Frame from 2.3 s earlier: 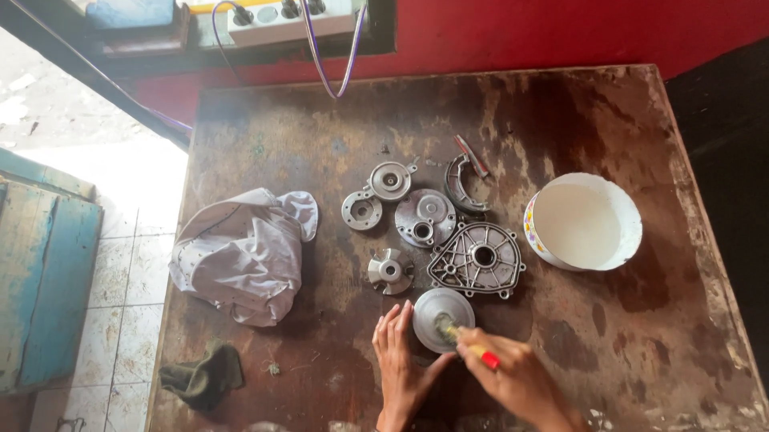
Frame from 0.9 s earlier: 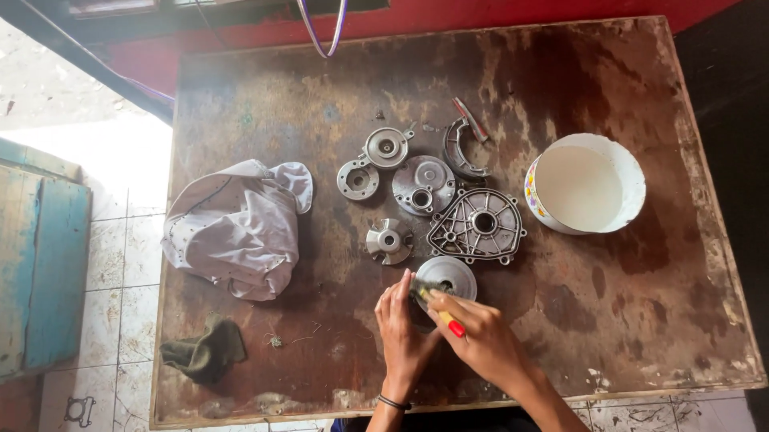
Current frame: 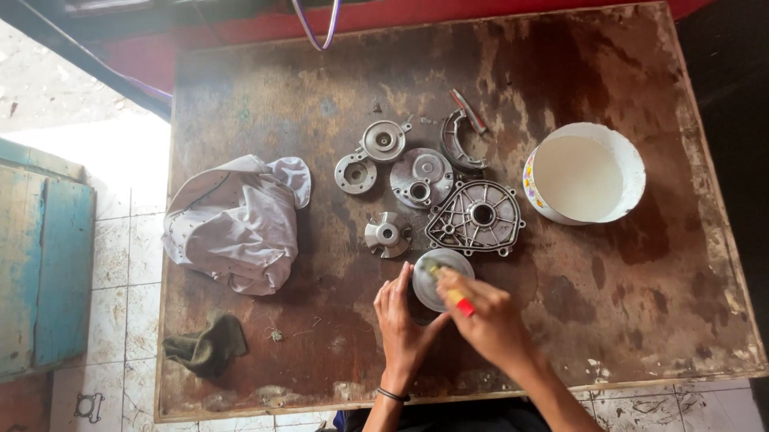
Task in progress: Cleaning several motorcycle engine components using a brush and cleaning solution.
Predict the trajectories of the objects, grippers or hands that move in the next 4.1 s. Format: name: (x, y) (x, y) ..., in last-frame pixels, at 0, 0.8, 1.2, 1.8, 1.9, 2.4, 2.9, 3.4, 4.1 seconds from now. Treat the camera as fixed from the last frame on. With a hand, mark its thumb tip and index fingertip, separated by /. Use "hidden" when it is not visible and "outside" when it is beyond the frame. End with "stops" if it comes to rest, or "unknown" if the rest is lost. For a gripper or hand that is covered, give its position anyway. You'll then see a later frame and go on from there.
round grey metal pulley disc: (443, 280) (443, 280) (437, 291) (444, 282) (436, 260) (433, 228) (442, 214) (429, 229) (441, 235)
paintbrush with red-tipped wooden handle: (449, 289) (590, 187) (597, 195) (619, 247) (604, 263) (481, 290) (459, 280) (473, 287) (474, 287)
left hand: (449, 314)/(402, 267) (448, 315)/(390, 253) (453, 312)/(407, 256) (443, 277)/(432, 263) (418, 255)/(426, 235) (394, 224)/(427, 200) (409, 179)/(462, 178) (392, 193)/(450, 185) (393, 204)/(454, 190)
right hand: (450, 285)/(452, 281) (583, 179)/(584, 179) (578, 192)/(592, 185) (602, 226)/(601, 207) (587, 247)/(586, 225) (459, 271)/(461, 246) (443, 261)/(444, 231) (453, 268)/(453, 237) (452, 269)/(452, 239)

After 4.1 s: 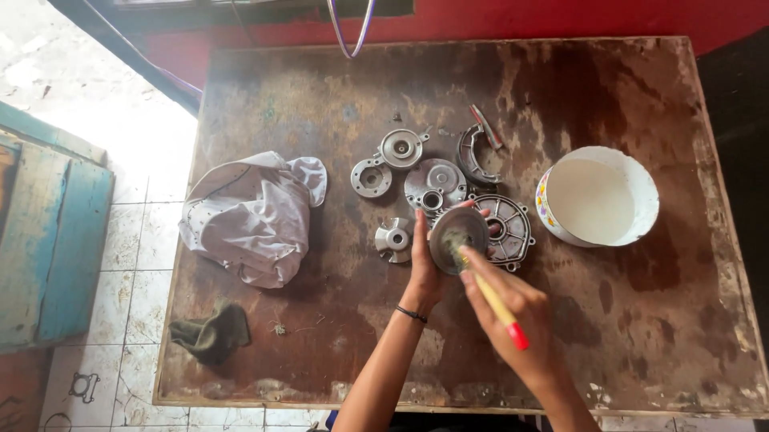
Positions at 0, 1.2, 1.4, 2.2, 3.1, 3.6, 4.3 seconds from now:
round grey metal pulley disc: (459, 240) (459, 247) (464, 250) (428, 272) (430, 276) (449, 263) (463, 258)
paintbrush with red-tipped wooden handle: (488, 292) (515, 315) (528, 308) (619, 214) (613, 201) (603, 225) (531, 275)
left hand: (414, 208)/(473, 200) (405, 225)/(463, 204) (409, 225)/(467, 205) (377, 251)/(430, 233) (379, 253)/(432, 235) (397, 238)/(451, 222) (421, 227)/(470, 217)
right hand: (468, 273)/(470, 244) (491, 296)/(494, 268) (507, 287)/(510, 260) (608, 204)/(605, 194) (603, 189)/(600, 180) (596, 208)/(600, 186) (508, 266)/(508, 235)

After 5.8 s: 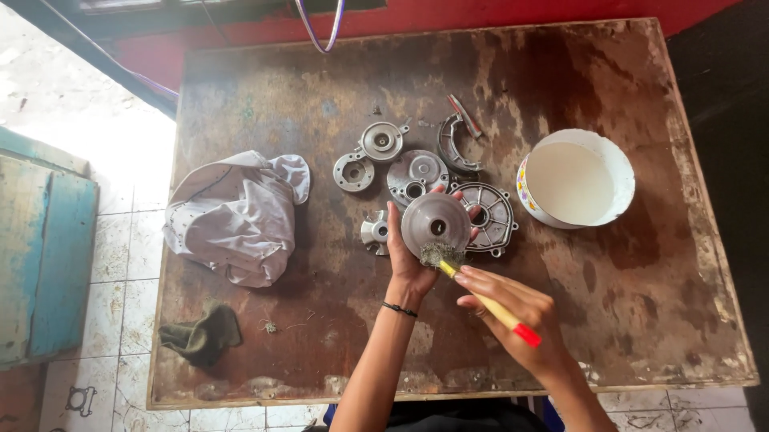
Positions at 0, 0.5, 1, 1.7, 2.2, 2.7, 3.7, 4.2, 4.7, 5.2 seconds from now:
round grey metal pulley disc: (436, 228) (435, 199) (436, 204) (445, 216) (447, 221) (437, 219) (439, 225) (441, 226) (424, 236) (409, 248)
paintbrush with red-tipped wooden handle: (481, 296) (475, 278) (529, 222) (494, 277) (493, 248) (513, 250) (471, 298) (476, 284) (587, 217) (628, 190)
left hand: (387, 201)/(443, 183) (382, 178)/(437, 159) (383, 178)/(438, 160) (396, 191)/(450, 174) (398, 197)/(454, 182) (387, 199)/(439, 179) (386, 206)/(437, 184) (389, 208)/(442, 187) (373, 218)/(422, 195) (361, 236)/(402, 209)
right hand: (464, 299)/(460, 277) (453, 281)/(456, 259) (514, 219)/(510, 206) (471, 274)/(471, 263) (479, 245)/(481, 236) (495, 247)/(493, 237) (449, 296)/(449, 284) (456, 281)/(460, 269) (569, 204)/(569, 204) (613, 176)/(612, 181)

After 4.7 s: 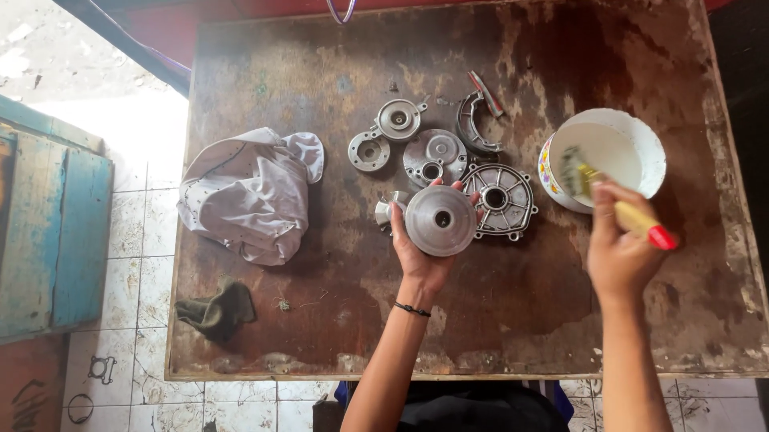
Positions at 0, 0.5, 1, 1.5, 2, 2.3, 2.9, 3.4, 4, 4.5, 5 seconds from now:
round grey metal pulley disc: (440, 221) (424, 233) (425, 240) (433, 241) (488, 206) (468, 195) (457, 185) (469, 192) (468, 198) (477, 205) (466, 207)
paintbrush with red-tipped wooden handle: (616, 205) (661, 177) (709, 170) (635, 232) (507, 248) (499, 259) (521, 247) (515, 252) (499, 262) (557, 245) (502, 262)
left hand: (388, 201)/(440, 178) (375, 219)/(418, 193) (376, 226)/(420, 199) (386, 225)/(431, 201) (458, 170)/(504, 172) (435, 163)/(481, 158) (414, 153)/(468, 144) (424, 159)/(482, 152) (420, 167)/(479, 157) (430, 168)/(491, 161) (423, 172)/(481, 166)
right hand: (597, 191)/(597, 191) (646, 161)/(644, 167) (696, 165)/(689, 160) (632, 234)/(640, 217) (489, 246)/(494, 221) (486, 261)/(488, 243) (510, 249)/(509, 234) (507, 255)/(502, 241) (487, 264)/(484, 248) (548, 243)/(545, 230) (491, 265)/(489, 248)

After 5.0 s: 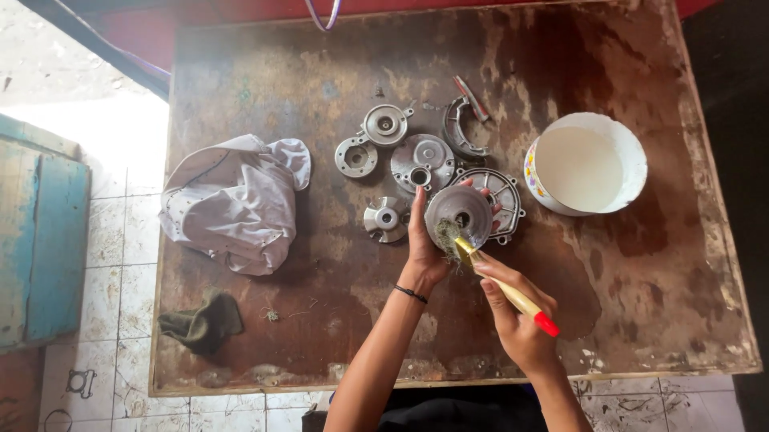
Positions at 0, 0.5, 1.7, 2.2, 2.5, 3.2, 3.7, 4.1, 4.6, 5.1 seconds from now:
round grey metal pulley disc: (459, 218) (471, 208) (466, 225) (463, 226) (467, 220) (464, 223) (460, 214) (464, 221) (467, 221) (484, 239)
paintbrush with red-tipped wooden handle: (495, 278) (500, 275) (481, 298) (494, 280) (529, 231) (505, 290) (501, 299) (516, 308) (546, 268) (555, 246)
left hand: (416, 184)/(473, 177) (427, 174)/(485, 168) (422, 185)/(486, 187) (419, 188)/(481, 188) (420, 183)/(482, 179) (413, 190)/(477, 180) (407, 186)/(469, 171) (407, 188)/(475, 171) (410, 190)/(476, 175) (440, 194)/(498, 197)
right hand: (484, 281)/(482, 264) (485, 277)/(485, 261) (468, 301)/(467, 283) (480, 284)/(478, 272) (516, 230)/(516, 222) (490, 289)/(486, 279) (484, 297)/(482, 284) (499, 303)/(496, 290) (532, 263)/(530, 251) (537, 239)/(541, 232)

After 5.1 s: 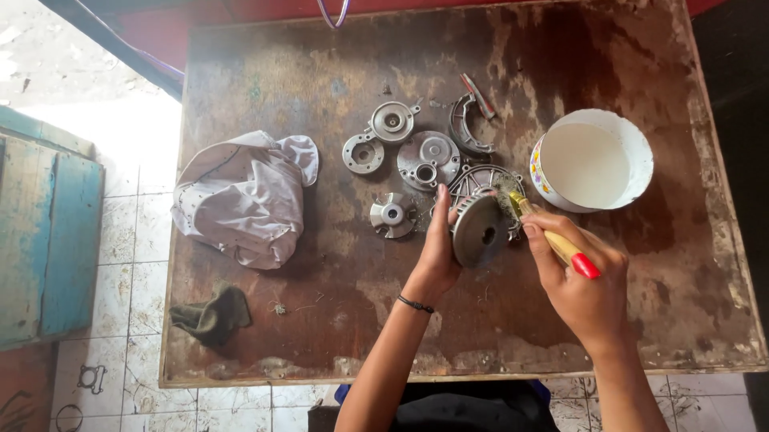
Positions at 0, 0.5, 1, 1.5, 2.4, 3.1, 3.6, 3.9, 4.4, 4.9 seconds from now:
round grey metal pulley disc: (479, 232) (467, 218) (463, 209) (459, 207) (455, 204) (456, 211) (455, 205) (453, 210) (463, 210) (435, 220)
paintbrush with red-tipped wooden handle: (547, 232) (533, 253) (503, 293) (490, 300) (528, 262) (496, 279) (524, 267) (506, 289) (557, 264) (621, 189)
left hand: (437, 188)/(493, 191) (419, 180)/(484, 173) (411, 182)/(473, 165) (405, 178)/(466, 160) (399, 172)/(466, 160) (407, 165)/(478, 165) (395, 173)/(468, 163) (387, 179)/(464, 162) (391, 185)/(467, 160) (379, 204)/(434, 180)
right hand: (529, 225)/(534, 219) (520, 252)/(518, 246) (495, 281)/(494, 274) (477, 296)/(476, 287) (504, 265)/(505, 254) (484, 276)/(482, 265) (504, 269)/(502, 260) (494, 282)/(493, 273) (539, 259)/(538, 252) (612, 182)/(609, 182)

